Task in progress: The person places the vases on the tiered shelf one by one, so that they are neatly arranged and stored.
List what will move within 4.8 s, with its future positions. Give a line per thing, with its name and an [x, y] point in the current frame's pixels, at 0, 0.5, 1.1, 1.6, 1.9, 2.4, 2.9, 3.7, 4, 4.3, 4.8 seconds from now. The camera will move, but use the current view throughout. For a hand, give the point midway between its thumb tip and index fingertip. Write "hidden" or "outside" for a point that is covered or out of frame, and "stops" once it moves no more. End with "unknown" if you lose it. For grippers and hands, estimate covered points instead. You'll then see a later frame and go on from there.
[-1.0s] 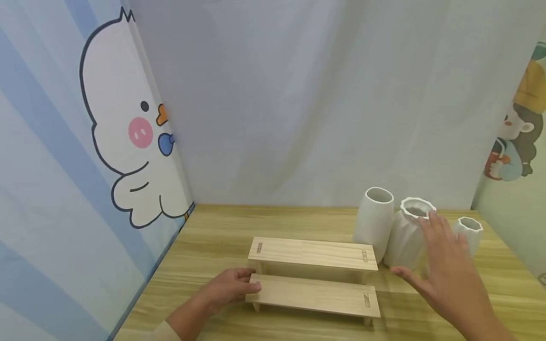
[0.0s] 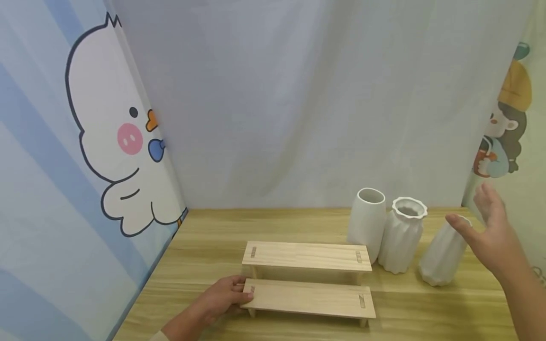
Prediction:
slim tapered white ribbed vase: [444, 252] [444, 252] [441, 251] [441, 251] [440, 252] [442, 252] [446, 251] [438, 260] [429, 265] [418, 272] [400, 280]
right hand: [454, 198] [442, 204] [429, 212] [427, 216] [428, 217] [431, 217] [434, 213] [422, 215] [413, 219] [402, 225] [384, 233]

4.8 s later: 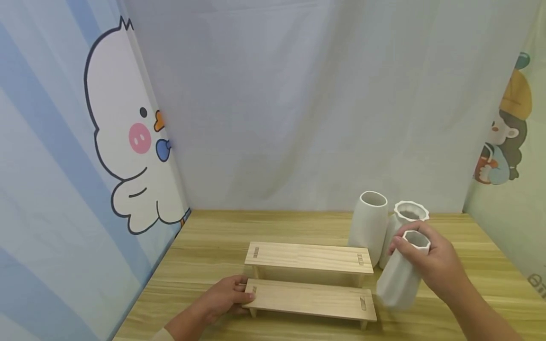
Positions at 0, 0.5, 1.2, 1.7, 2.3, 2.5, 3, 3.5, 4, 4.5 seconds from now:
slim tapered white ribbed vase: [403, 270] [389, 275] [371, 275] [363, 274] [355, 272] [352, 271] [343, 271] [334, 270] [326, 269] [319, 267]
right hand: [385, 235] [373, 240] [355, 239] [348, 238] [338, 238] [335, 237] [326, 238] [316, 238] [308, 236] [301, 234]

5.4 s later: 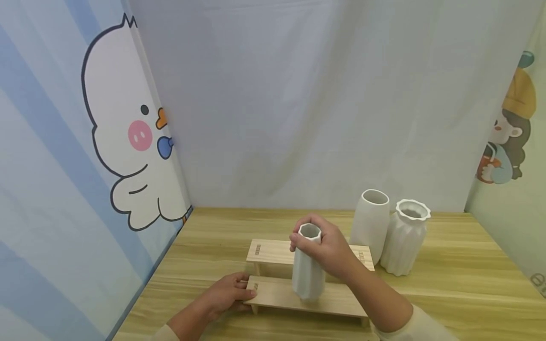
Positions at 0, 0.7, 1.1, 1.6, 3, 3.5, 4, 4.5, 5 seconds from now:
slim tapered white ribbed vase: [309, 264] [302, 262] [298, 262] [294, 261] [277, 261] [271, 262] stops
right hand: [289, 231] [282, 230] [279, 230] [274, 230] [256, 230] [249, 231] stops

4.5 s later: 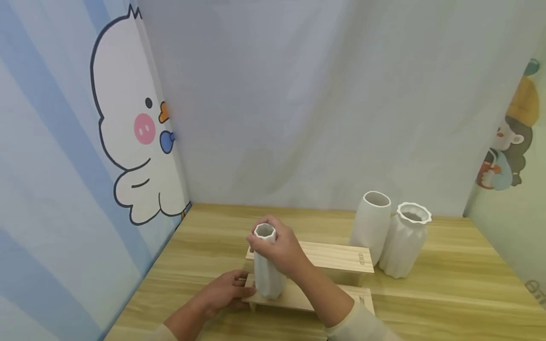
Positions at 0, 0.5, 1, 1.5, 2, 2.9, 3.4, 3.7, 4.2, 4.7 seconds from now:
right hand: [249, 232] [249, 232] [249, 232] [260, 220] [282, 206] [320, 196] [348, 189] [364, 187] [391, 187] [409, 192]

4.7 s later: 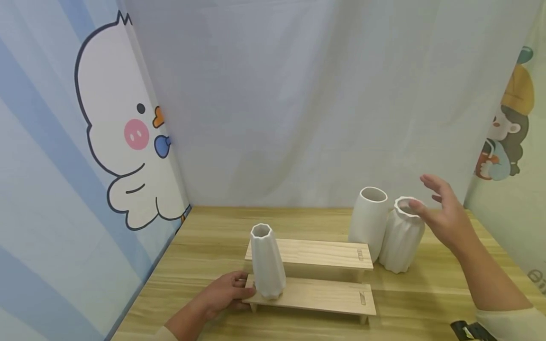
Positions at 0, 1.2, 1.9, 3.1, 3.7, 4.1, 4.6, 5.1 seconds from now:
wide white ribbed vase with scalloped rim: [403, 235] [403, 235] [403, 236] [402, 236] [412, 236] [418, 238] [422, 240] [427, 244]
right hand: [405, 187] [399, 197] [394, 200] [391, 203] [401, 200] [406, 200] [411, 202] [415, 205]

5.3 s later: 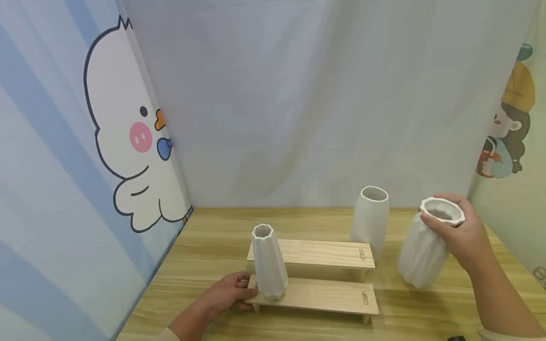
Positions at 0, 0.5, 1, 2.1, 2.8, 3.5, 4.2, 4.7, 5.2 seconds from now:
wide white ribbed vase with scalloped rim: [429, 242] [432, 249] [432, 257] [414, 279] [395, 278] [381, 274] [370, 271] [362, 269] [358, 269]
right hand: [417, 205] [419, 211] [418, 219] [398, 239] [380, 242] [367, 239] [356, 236] [348, 234] [344, 234]

